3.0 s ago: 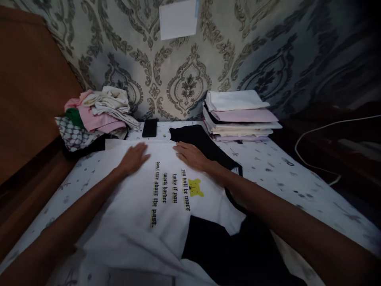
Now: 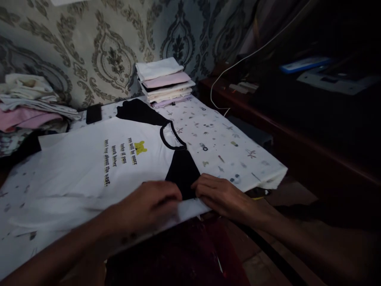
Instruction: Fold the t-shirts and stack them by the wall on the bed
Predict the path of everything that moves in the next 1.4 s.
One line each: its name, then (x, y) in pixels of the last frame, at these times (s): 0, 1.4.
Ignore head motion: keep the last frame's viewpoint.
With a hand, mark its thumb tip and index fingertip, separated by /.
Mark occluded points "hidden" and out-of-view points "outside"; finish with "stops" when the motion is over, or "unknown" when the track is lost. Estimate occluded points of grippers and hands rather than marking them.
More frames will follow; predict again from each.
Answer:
left hand: (173, 197)/(175, 201) (186, 151)/(185, 149)
right hand: (201, 192)/(199, 201) (207, 219)/(196, 207)

